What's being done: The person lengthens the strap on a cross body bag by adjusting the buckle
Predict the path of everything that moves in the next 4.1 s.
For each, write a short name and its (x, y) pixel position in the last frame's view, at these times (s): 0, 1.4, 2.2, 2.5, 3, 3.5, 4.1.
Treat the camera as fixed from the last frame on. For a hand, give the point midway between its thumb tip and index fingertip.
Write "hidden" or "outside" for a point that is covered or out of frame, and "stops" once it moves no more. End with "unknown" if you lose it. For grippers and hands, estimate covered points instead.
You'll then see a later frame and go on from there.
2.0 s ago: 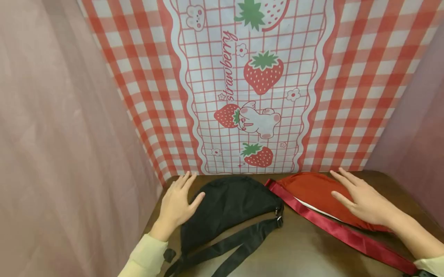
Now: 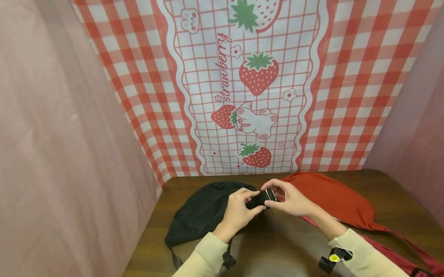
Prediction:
left hand: (267, 199) (266, 194) (265, 190) (262, 188) (262, 185) (261, 185) (254, 180)
right hand: (267, 195) (268, 194) (268, 189) (261, 186) (263, 180) (262, 176) (258, 189)

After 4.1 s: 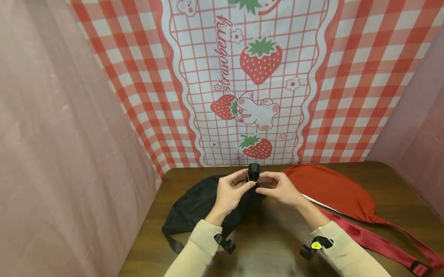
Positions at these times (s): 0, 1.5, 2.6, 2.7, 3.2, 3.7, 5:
right hand: (258, 183) (257, 176) (262, 174) (260, 173) (255, 168) (254, 164) (253, 179)

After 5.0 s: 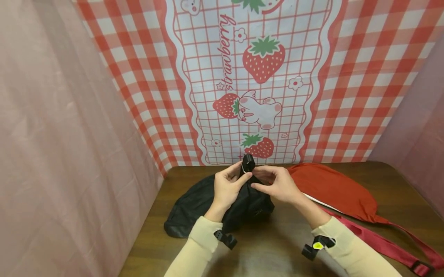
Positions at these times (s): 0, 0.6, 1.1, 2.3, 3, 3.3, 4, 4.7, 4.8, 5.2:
black crossbody bag: (216, 202) (218, 202) (219, 202) (224, 202) stops
right hand: (255, 178) (255, 176) (256, 176) (251, 167) (255, 175) (257, 168) (250, 164) (252, 156) (252, 157) (247, 176)

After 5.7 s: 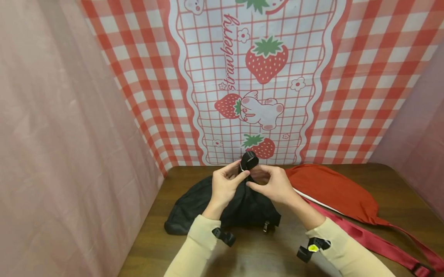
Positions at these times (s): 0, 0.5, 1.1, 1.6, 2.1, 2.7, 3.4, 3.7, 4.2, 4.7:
left hand: (249, 164) (250, 162) (249, 163) (249, 165) (252, 172) (253, 175) (256, 177) (255, 175) (255, 173) (248, 168)
right hand: (251, 177) (254, 178) (251, 177) (254, 174) (253, 175) (253, 177) (258, 176) (255, 171) (253, 165) (248, 178)

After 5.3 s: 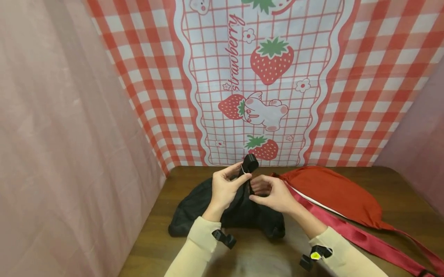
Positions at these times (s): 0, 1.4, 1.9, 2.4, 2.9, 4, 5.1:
left hand: (251, 167) (257, 168) (256, 167) (259, 172) (261, 174) (262, 173) (255, 166)
right hand: (252, 189) (259, 177) (256, 177) (259, 174) (263, 173) (260, 164) (255, 172)

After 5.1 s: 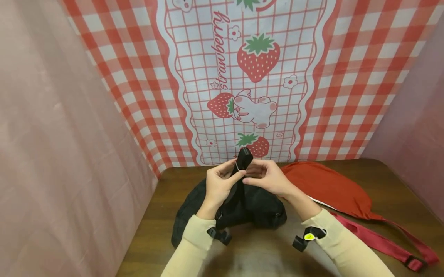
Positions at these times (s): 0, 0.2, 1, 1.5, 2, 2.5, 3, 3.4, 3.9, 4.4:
left hand: (245, 164) (247, 163) (245, 161) (247, 162) (250, 165) (252, 168) (257, 173) (255, 172) stops
right hand: (246, 171) (246, 172) (251, 179) (250, 180) (252, 180) (253, 167) (256, 175) (258, 169) (256, 160) (253, 156)

